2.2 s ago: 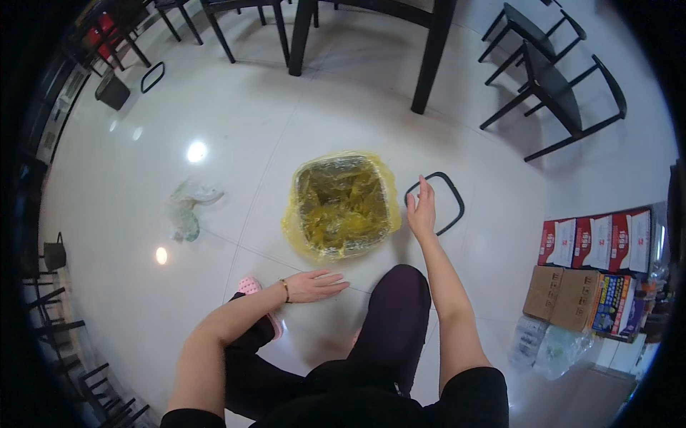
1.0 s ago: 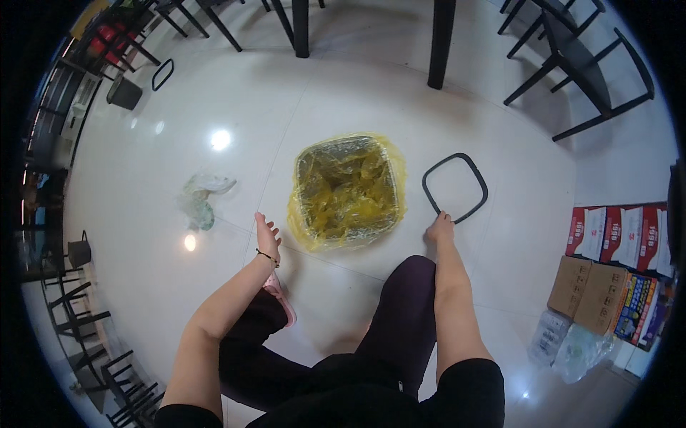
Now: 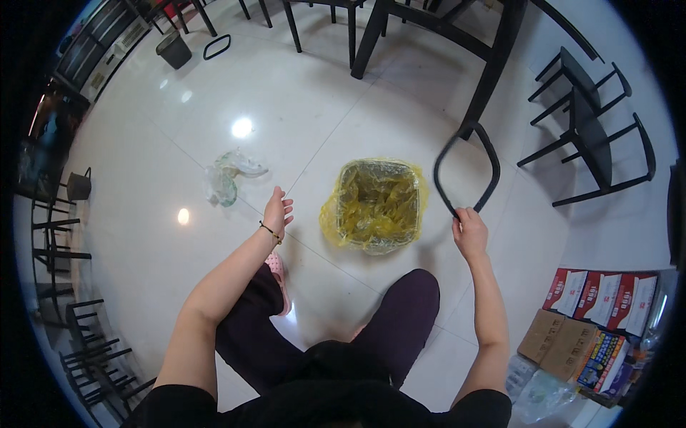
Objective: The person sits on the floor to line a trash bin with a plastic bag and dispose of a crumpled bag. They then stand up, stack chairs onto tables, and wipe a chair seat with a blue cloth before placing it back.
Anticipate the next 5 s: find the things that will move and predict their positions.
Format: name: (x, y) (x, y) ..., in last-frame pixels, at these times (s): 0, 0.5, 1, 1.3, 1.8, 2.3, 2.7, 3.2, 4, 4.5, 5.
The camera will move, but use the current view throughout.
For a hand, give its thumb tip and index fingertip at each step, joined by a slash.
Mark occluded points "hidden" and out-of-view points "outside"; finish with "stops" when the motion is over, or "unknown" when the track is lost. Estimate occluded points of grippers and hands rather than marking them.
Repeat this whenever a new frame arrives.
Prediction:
trash bin with yellow liner: (377, 204) (377, 204) (377, 204) (377, 204) (377, 204) (377, 204) (377, 204) (377, 203) (433, 77) (445, 4) outside
black square bin ring: (466, 171) (398, 179) (375, 198) (372, 201) (375, 201) (377, 201) (378, 203) (378, 202) (444, 69) (477, 1) outside
left hand: (277, 186)/(286, 193) (281, 183)/(291, 190) (285, 183)/(292, 190) (311, 194)/(312, 193) (333, 198)/(331, 196) (337, 200)/(331, 199) (341, 203)/(335, 203) (337, 187)/(318, 176) (262, 170)/(266, 171) (262, 174)/(261, 175) (283, 182)/(281, 182)
right hand: (457, 220)/(458, 215) (420, 233)/(417, 229) (400, 243)/(398, 239) (397, 240)/(398, 230) (418, 198)/(422, 194) (421, 200)/(424, 196) (422, 202)/(424, 199) (415, 202)/(415, 209) (474, 99)/(470, 102) (492, 17)/(492, 19) outside

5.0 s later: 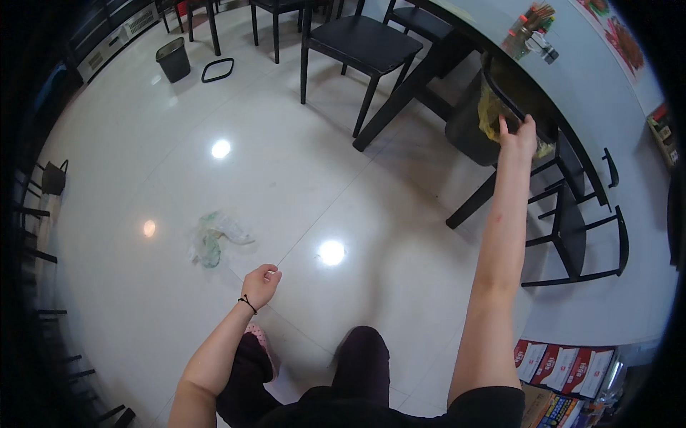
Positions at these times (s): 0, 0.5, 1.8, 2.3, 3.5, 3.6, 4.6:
trash bin with yellow liner: (493, 116) (483, 97) hidden hidden hidden hidden hidden
clear plastic bag with green print: (217, 238) (217, 238) (217, 238) (237, 245) (238, 223) (236, 224) (92, 166)
left hand: (278, 274)/(274, 271) (278, 278)/(274, 274) (247, 310)/(232, 298) (258, 311)/(241, 298) (279, 251)/(239, 231) (279, 257)/(241, 236) (70, 201)/(69, 198)
right hand: (525, 113)/(521, 110) (520, 78)/(517, 80) (213, 250)/(220, 216) (261, 249)/(259, 242) (253, 229)/(253, 224) (253, 235)/(253, 228) (84, 148)/(91, 120)

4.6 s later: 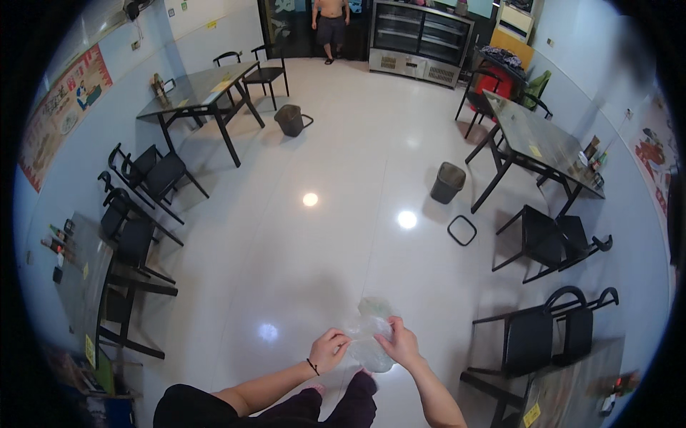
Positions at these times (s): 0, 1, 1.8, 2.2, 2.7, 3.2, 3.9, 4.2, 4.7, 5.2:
clear plastic bag with green print: (371, 340) (428, 200) (443, 164) (437, 159) (414, 179) (423, 157) (430, 158) (440, 163) (455, 183) (448, 191)
left hand: (347, 344)/(348, 341) (416, 196)/(414, 173) (431, 148)/(428, 146) (435, 153)/(430, 155) (415, 158)/(412, 160) (419, 140)/(421, 143) (434, 139)/(435, 144) (426, 137)/(428, 139) (440, 165)/(441, 170) (440, 177)/(439, 181)
right hand: (377, 337)/(392, 320) (425, 199)/(427, 191) (443, 168)/(447, 164) (437, 173)/(445, 173) (431, 197)/(436, 205) (417, 172)/(424, 176) (433, 170)/(434, 172) (460, 186)/(462, 184) (473, 193)/(473, 194) (467, 198)/(466, 201)

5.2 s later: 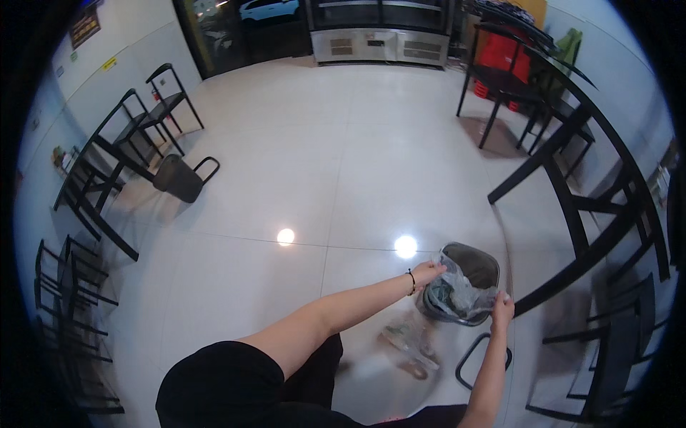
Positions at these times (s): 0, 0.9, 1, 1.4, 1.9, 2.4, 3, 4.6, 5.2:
clear plastic bag with green print: (463, 291) (439, 276) (436, 276) (426, 276) (431, 269) (423, 278) (430, 265) stops
left hand: (446, 266)/(443, 272) (414, 246)/(433, 226) (413, 244)/(429, 237) (414, 241)/(428, 226) (420, 225)/(425, 223) (422, 236)/(421, 235) (401, 218)/(398, 225) (407, 306)/(406, 297) (406, 272)/(397, 257)
right hand: (502, 291)/(498, 295) (477, 286)/(485, 273) (473, 290)/(477, 278) (461, 294)/(470, 288) (482, 283)/(487, 270) (461, 288)/(467, 284) (481, 274)/(479, 277) (437, 315)/(437, 312) (447, 314)/(449, 313)

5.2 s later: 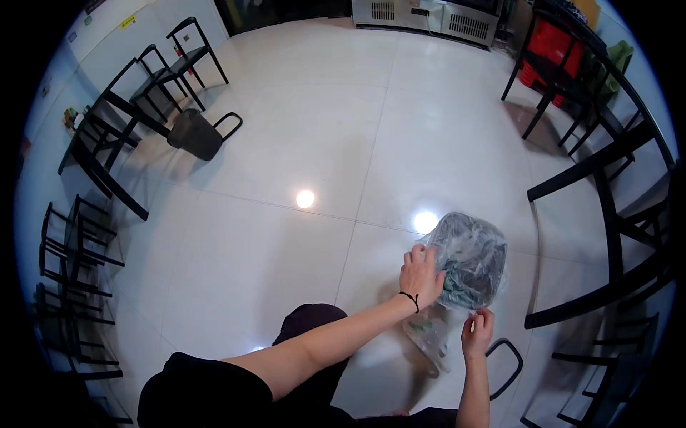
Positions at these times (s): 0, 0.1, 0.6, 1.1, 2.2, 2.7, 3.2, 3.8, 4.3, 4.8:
clear plastic bag with green print: (465, 262) (461, 261) (460, 267) (457, 265) (429, 267) (422, 267) (420, 258) stops
gray square trash bin: (465, 262) (465, 262) (461, 268) (461, 267) (427, 261) (420, 265) (421, 251) (419, 261) stops
left hand: (440, 267)/(434, 249) (431, 264)/(418, 248) (430, 282)/(426, 277) (425, 280)/(425, 281) (387, 255)/(387, 252) (374, 228)/(357, 220) (415, 311)/(419, 298) (405, 340)/(413, 335) (406, 272)/(407, 267) (393, 279)/(389, 275)
right hand: (473, 318)/(475, 318) (472, 318)/(474, 317) (510, 310)/(522, 301) (433, 276)/(438, 276) (396, 282)/(402, 272) (399, 289)/(401, 273) (480, 264)/(474, 266) (466, 266)/(452, 265) stops

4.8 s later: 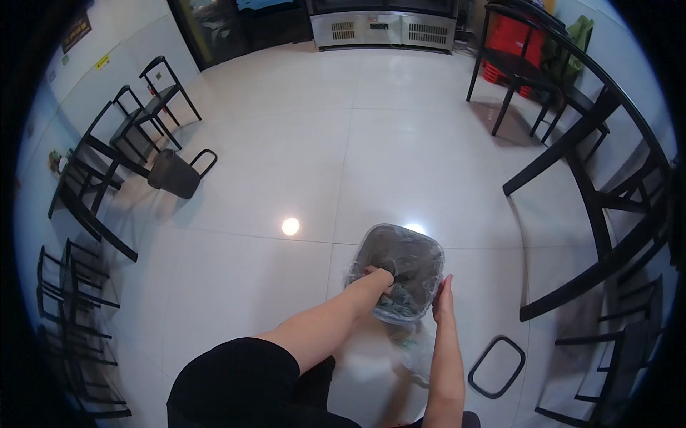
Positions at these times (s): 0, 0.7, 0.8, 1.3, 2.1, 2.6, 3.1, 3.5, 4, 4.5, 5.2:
black square bin ring: (496, 367) (496, 367) (500, 365) (496, 305) (488, 227) (409, 264) (405, 264) (404, 264) (403, 251) (405, 259) (409, 262)
left hand: (377, 294)/(373, 291) (385, 260)/(377, 236) (373, 261)/(355, 233) (351, 243)/(340, 254) (323, 243)/(322, 256) (326, 245)/(321, 259) (351, 241)/(351, 245) (352, 240)/(347, 245) (360, 236)/(365, 239) (363, 251)/(366, 235) (367, 258)/(372, 241)
right hand: (451, 275)/(430, 275) (477, 349)/(490, 353) (471, 352)/(482, 353) (479, 319)/(486, 312) (485, 266)/(485, 259) (404, 305)/(404, 301) (457, 261)/(471, 251) (448, 243)/(450, 237) (446, 274)/(453, 278) (445, 277)/(456, 271) (443, 280)/(458, 268)

